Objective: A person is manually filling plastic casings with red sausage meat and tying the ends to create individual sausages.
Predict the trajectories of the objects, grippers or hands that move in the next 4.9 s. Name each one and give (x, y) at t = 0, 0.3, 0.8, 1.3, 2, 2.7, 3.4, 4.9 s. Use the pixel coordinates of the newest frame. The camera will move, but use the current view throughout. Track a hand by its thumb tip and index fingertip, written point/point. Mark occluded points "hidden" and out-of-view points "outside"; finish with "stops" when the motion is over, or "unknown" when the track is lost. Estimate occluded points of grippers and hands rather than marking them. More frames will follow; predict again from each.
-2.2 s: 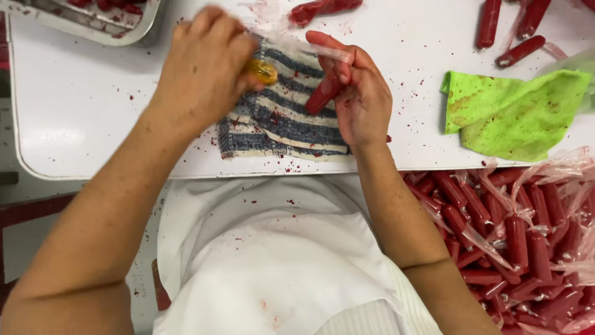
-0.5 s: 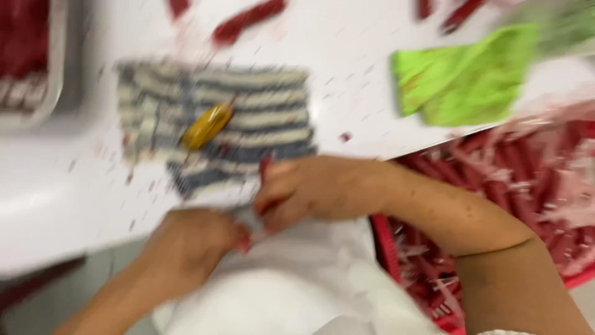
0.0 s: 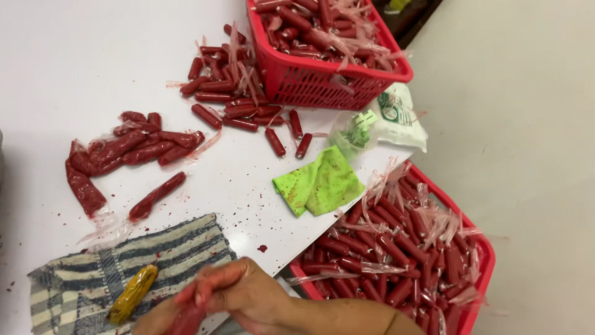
red sausage in plastic casing: (189, 318) (161, 269) (177, 313) (191, 294) (186, 292) hidden hidden hidden
red sausage in plastic casing: (156, 196) (156, 196) (156, 196) (156, 196) (156, 196) (158, 197) (199, 236) (174, 254)
left hand: (197, 298)/(209, 286) (193, 303)/(202, 299) (184, 325)/(182, 318) (208, 326)/(186, 302) (180, 293)/(186, 288) (176, 197)/(156, 179) (172, 286)/(178, 260) (183, 230)/(188, 225)
right hand: (202, 310)/(201, 305) (192, 289)/(181, 293) (196, 313)/(193, 319) (207, 303)/(195, 309) (189, 301)/(174, 275) unknown

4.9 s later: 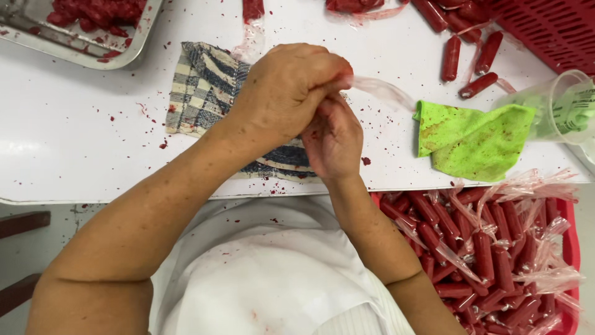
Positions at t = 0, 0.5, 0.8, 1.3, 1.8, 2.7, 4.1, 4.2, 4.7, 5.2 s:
red sausage in plastic casing: (325, 104) (298, 137) (286, 151) (291, 146) (281, 230) (298, 158) (381, 74) (413, 27) (419, 34) (419, 34)
red sausage in plastic casing: (253, 9) hidden hidden hidden hidden hidden hidden hidden (273, 113) (295, 166)
left hand: (341, 86)/(349, 84) (276, 120)/(294, 124) (265, 202)/(275, 214) (277, 201)/(282, 212) (280, 184)/(274, 200) (301, 158)/(288, 174) (301, 13)/(307, 18) (259, 9)/outside (312, 91)/(328, 88) (295, 143)/(308, 109)
right hand: (315, 112)/(317, 111) (312, 144)/(289, 139) (276, 202)/(268, 194) (281, 192)/(279, 188) (314, 227)/(313, 225) (307, 160)/(305, 171) (374, 66)/(375, 55) (397, 53)/outside (355, 68)/(326, 61) (377, 86)/(355, 106)

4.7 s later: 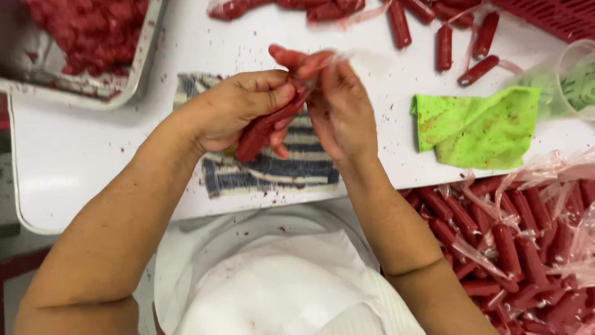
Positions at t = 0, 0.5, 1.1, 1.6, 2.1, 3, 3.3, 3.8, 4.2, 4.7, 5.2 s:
yellow tape-wrapped pricking tool: (232, 149) (242, 144) (252, 138) (304, 143) (220, 107) stops
red sausage in plastic casing: (267, 128) (284, 184) (303, 140) (317, 133) (298, 149) (298, 166) (293, 177) (298, 154) (291, 164) (283, 174) (275, 184)
left hand: (291, 105)/(309, 99) (274, 156)/(292, 122) (255, 154)/(241, 131) (289, 143)/(295, 140) (303, 131)/(301, 98) (301, 184)/(309, 181) (293, 192)/(300, 196) (290, 155)/(306, 157) (318, 140)/(303, 156) (198, 187)/(237, 175) (260, 237)/(262, 247)
right hand: (325, 79)/(298, 76) (344, 94)/(328, 115) (367, 85)/(350, 94) (368, 86)/(350, 98) (360, 81)/(349, 94) (420, 181)/(451, 147) (412, 169)/(402, 168) (299, 159)/(287, 140) (299, 157)/(294, 158) (275, 158)/(277, 171) (284, 231)/(273, 231)

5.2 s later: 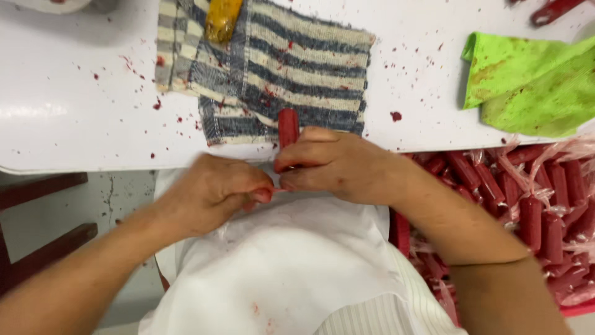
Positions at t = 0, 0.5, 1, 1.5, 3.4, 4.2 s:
red sausage in plastic casing: (288, 133) (278, 98) (303, 110) (310, 85) hidden hidden
left hand: (267, 194)/(268, 205) (310, 137)/(306, 167) (322, 130)/(304, 86) (302, 114)/(280, 73) unknown
right hand: (296, 190)/(282, 188) (320, 113)/(321, 115) (314, 114)/(302, 117) (297, 89)/(312, 70) outside (339, 68)/(330, 61)

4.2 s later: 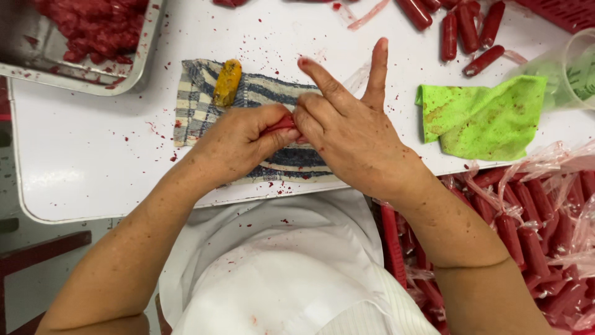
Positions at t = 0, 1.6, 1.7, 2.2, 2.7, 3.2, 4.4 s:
red sausage in plastic casing: (284, 125) (127, 237) (84, 234) (202, 120) (275, 131) (280, 146) (287, 148)
left hand: (296, 136)/(285, 146) (123, 237)/(154, 236) (84, 235)/(115, 227) (212, 144)/(183, 86) (257, 104)/(263, 124) (257, 191)/(272, 205) (288, 158)/(282, 142)
right hand: (312, 118)/(305, 114) outside outside (225, 93)/(233, 122) (283, 148)/(270, 161) (263, 181)/(260, 181) (293, 147)/(288, 154)

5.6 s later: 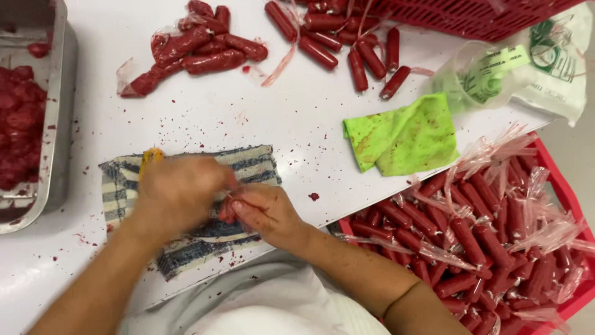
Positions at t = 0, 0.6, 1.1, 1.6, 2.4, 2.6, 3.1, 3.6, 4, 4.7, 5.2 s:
red sausage in plastic casing: (214, 62) (213, 60) (239, 169) (211, 220) (199, 217) (188, 233) (174, 246) outside (102, 289) (210, 227) (221, 221)
left hand: (223, 186)/(235, 183) (216, 80)/(187, 62) (244, 186)/(237, 183) (189, 211)/(223, 178) (215, 224)/(212, 222) (210, 234)/(208, 231) (205, 245)/(191, 241) outside (150, 255)/(146, 233) (206, 208)/(209, 228) (217, 261)/(231, 273)
right hand: (232, 203)/(232, 212) (275, 148)/(263, 138) (280, 144)/(258, 128) (236, 176)/(194, 171) (268, 168)/(258, 133) (208, 207)/(204, 198) (184, 217)/(199, 221) (44, 15)/(75, 10) (87, 236)/(91, 236) (241, 207)/(231, 224) (233, 251)/(214, 252)

